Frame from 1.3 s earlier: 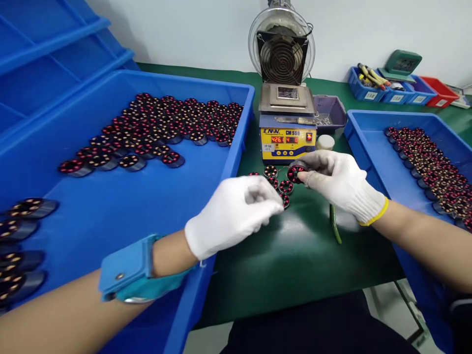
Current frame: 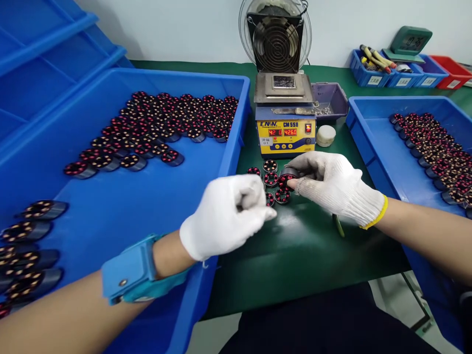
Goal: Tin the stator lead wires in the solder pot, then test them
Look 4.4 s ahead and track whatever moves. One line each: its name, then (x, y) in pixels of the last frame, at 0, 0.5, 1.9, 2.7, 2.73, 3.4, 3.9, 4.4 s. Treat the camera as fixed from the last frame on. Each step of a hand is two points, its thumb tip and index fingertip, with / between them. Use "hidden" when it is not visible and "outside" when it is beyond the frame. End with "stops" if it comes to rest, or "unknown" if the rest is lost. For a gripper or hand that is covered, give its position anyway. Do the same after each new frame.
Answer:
round black stator with red windings: (288, 182) (290, 175) (297, 143) (279, 62) (279, 62) (282, 46) (262, 129) (275, 84)
left hand: (278, 202)/(245, 208) (284, 203)/(256, 209) (279, 175)/(273, 191) (296, 201)/(281, 215) (296, 202)/(281, 215) (295, 202)/(284, 214) (273, 158)/(269, 159) (272, 159)/(267, 163)
right hand: (289, 185)/(283, 175) (291, 173)/(287, 167) (298, 141)/(295, 132) (288, 73)/(283, 58) (288, 73)/(283, 58) (281, 50)/(288, 40) (258, 124)/(259, 109) (277, 87)/(272, 80)

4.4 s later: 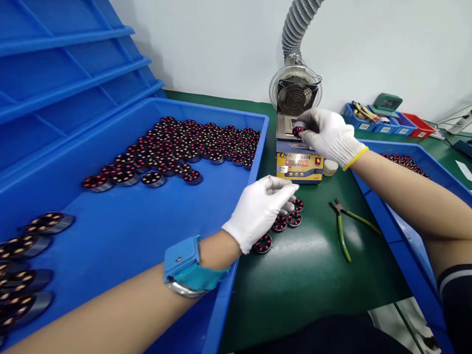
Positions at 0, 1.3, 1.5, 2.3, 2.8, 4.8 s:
round black stator with red windings: (299, 130) (291, 165) (290, 172) (302, 134) (308, 117) hidden
round black stator with red windings: (294, 218) (294, 218) (294, 218) hidden hidden (295, 199)
left hand: (300, 186)/(292, 188) (300, 188)/(295, 186) (297, 191)/(294, 191) (306, 211)/(302, 202) (303, 236)/(303, 227) (295, 194)/(297, 193)

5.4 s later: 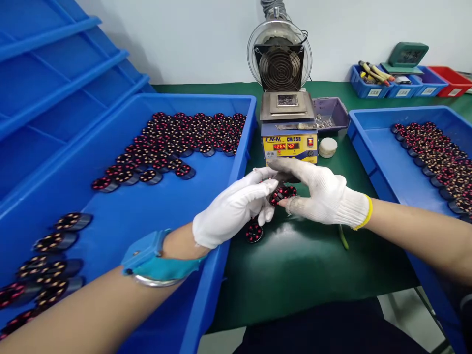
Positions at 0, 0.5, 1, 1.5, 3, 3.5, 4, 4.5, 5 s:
round black stator with red windings: (277, 196) (287, 195) (277, 188) (275, 191) (284, 186) (283, 182) (284, 180) (286, 172) (283, 177)
left hand: (280, 184)/(283, 178) (290, 201)/(285, 170) (291, 197)/(283, 171) (289, 197)/(271, 178) (296, 204)/(275, 218) (229, 148)/(260, 198) (267, 182)/(255, 207) (293, 213)/(271, 229) (275, 190)/(269, 206)
right hand: (284, 201)/(267, 164) (292, 198)/(274, 168) (287, 167)/(280, 180) (287, 163)/(296, 184) (285, 186)/(282, 177) (285, 186)/(282, 177) (284, 184)/(285, 176) (285, 176)/(289, 168) (282, 180)/(286, 170)

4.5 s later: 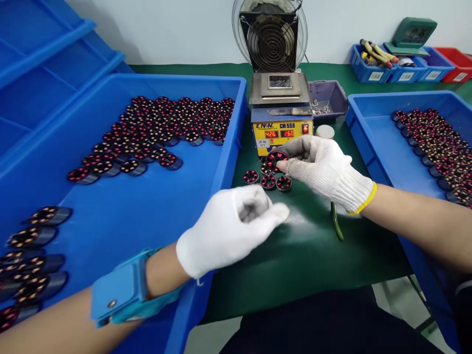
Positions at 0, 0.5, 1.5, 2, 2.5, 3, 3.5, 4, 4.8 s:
round black stator with red windings: (277, 160) (273, 166) (284, 58) (278, 70) (255, 98) (249, 146) (277, 65) (282, 73) (283, 64)
left hand: (284, 205)/(261, 223) (263, 180)/(259, 198) (296, 223)/(282, 233) (296, 223)/(282, 232) (265, 161)/(261, 154) (259, 161)/(257, 164) (270, 165)/(270, 171) (287, 210)/(290, 187) (281, 212)/(284, 199)
right hand: (276, 165)/(281, 157) (273, 170)/(277, 159) (287, 65)/(286, 52) (285, 74)/(281, 59) (253, 103)/(259, 94) (242, 153)/(251, 156) (276, 68)/(275, 67) (277, 66)/(283, 66) (280, 56)/(285, 65)

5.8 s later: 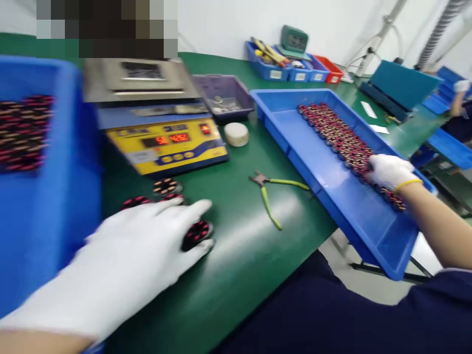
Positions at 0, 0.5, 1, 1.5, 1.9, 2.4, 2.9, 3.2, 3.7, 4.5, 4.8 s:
round black stator with red windings: (197, 234) (162, 209) (155, 208) (153, 210) (146, 215) (150, 214) (139, 214) (151, 215) (165, 195) (150, 190) (139, 191)
left hand: (208, 235)/(211, 210) (178, 208)/(185, 192) (163, 209)/(171, 172) (177, 211)/(164, 199) (153, 223)/(128, 172) (166, 221)/(127, 169) (169, 216)/(166, 206) (172, 225)/(160, 191) (187, 216)/(150, 235) (91, 203)/(107, 220) (165, 234)/(171, 214)
right hand: (365, 175)/(366, 172) (209, 231)/(165, 187) (169, 222)/(147, 193) (185, 220)/(150, 178) (184, 225)/(162, 214) (179, 219)/(156, 200) (192, 206)/(198, 202) (186, 216)/(162, 200) (195, 204)/(185, 190) (165, 195)/(174, 184) (161, 190)/(163, 182)

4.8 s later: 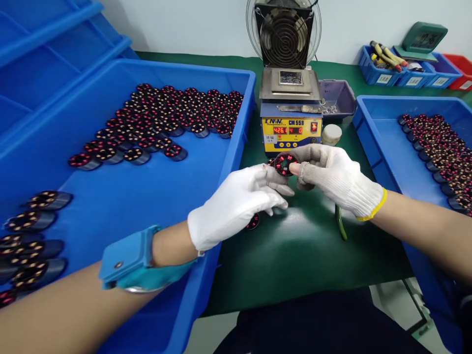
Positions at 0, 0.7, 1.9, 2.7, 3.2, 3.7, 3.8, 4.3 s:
round black stator with red windings: (285, 164) (285, 164) (303, 47) (291, 43) (258, 140) (291, 75) (295, 64) (297, 70)
left hand: (283, 199)/(285, 185) (286, 180)/(269, 196) (297, 186)/(278, 205) (292, 179)/(287, 181) (266, 155)/(263, 149) (287, 195)/(287, 176) (284, 203)/(287, 185) (284, 193)/(281, 195)
right hand: (287, 166)/(288, 160) (284, 171)/(289, 161) (306, 50)/(304, 41) (292, 49)/(292, 42) (252, 156)/(251, 132) (287, 76)/(289, 76) (295, 61)/(296, 64) (294, 61)/(299, 57)

